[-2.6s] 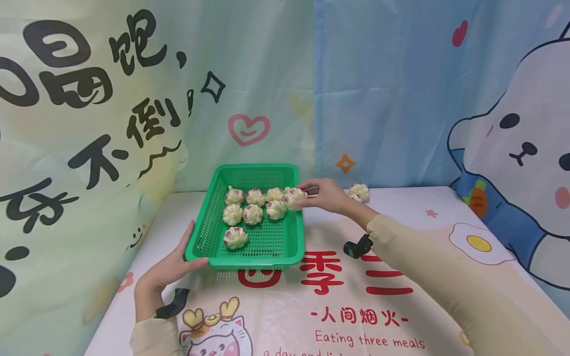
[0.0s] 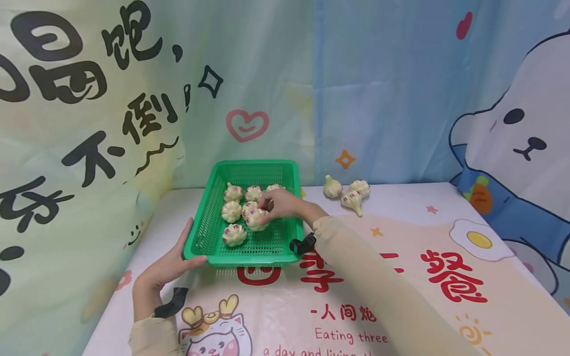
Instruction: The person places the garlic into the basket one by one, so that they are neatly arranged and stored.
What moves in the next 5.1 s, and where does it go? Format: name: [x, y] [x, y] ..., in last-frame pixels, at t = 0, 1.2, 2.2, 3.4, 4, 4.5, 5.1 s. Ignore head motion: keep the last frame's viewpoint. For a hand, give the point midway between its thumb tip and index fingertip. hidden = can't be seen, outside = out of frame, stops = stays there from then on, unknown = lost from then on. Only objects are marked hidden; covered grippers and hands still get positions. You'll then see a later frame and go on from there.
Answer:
right hand: [266, 215] [268, 225] [264, 222] [340, 193] [359, 200] stops

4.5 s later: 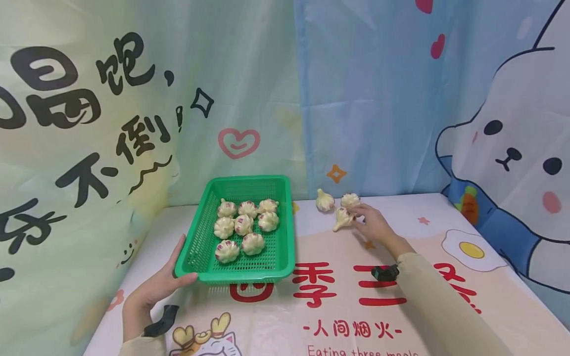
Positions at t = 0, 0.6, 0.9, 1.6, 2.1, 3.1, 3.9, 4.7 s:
white garlic bulb with purple marks: [344, 218] [341, 220] [338, 221] [338, 233] [338, 233] [334, 239] [330, 230] [301, 219]
right hand: [354, 213] [353, 210] [350, 213] [346, 219] [343, 226] [340, 236] [337, 229] [311, 218]

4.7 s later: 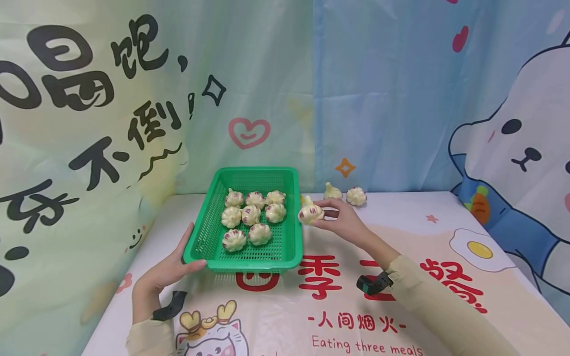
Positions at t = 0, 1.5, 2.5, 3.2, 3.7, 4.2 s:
white garlic bulb with purple marks: [310, 213] [279, 201] [274, 214] [275, 224] [275, 228] [273, 230]
right hand: [319, 212] [286, 199] [279, 211] [280, 221] [280, 223] [280, 227]

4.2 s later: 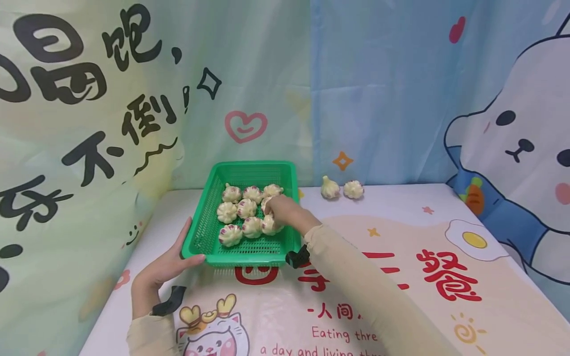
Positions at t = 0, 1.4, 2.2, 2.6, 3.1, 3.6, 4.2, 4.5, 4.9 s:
right hand: [278, 221] [280, 224] [273, 210] [311, 191] [337, 195] [338, 192] [335, 190] [333, 188] [330, 187]

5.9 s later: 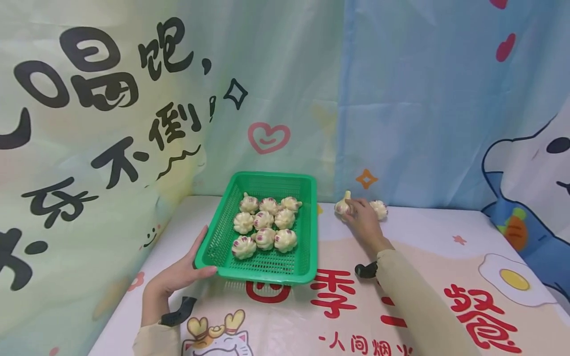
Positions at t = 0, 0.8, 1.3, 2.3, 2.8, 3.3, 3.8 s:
long-stemmed white garlic bulb: [343, 207] [343, 214] [345, 224] [331, 218] [306, 222] [278, 231] [263, 243]
right hand: [350, 207] [350, 214] [352, 225] [342, 219] [318, 222] [289, 227] [276, 234]

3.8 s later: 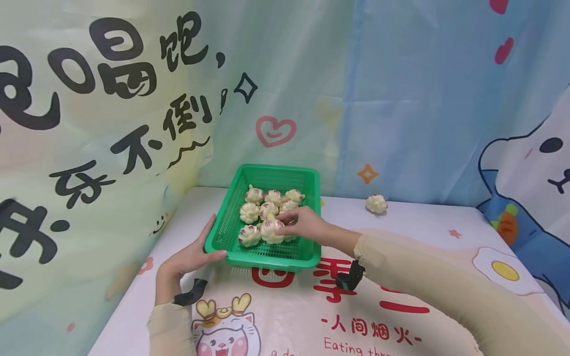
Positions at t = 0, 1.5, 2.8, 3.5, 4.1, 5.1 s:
long-stemmed white garlic bulb: [272, 230] [255, 242] [243, 248] stops
right hand: [282, 224] [265, 235] [257, 242] [329, 192] [389, 199] [384, 198]

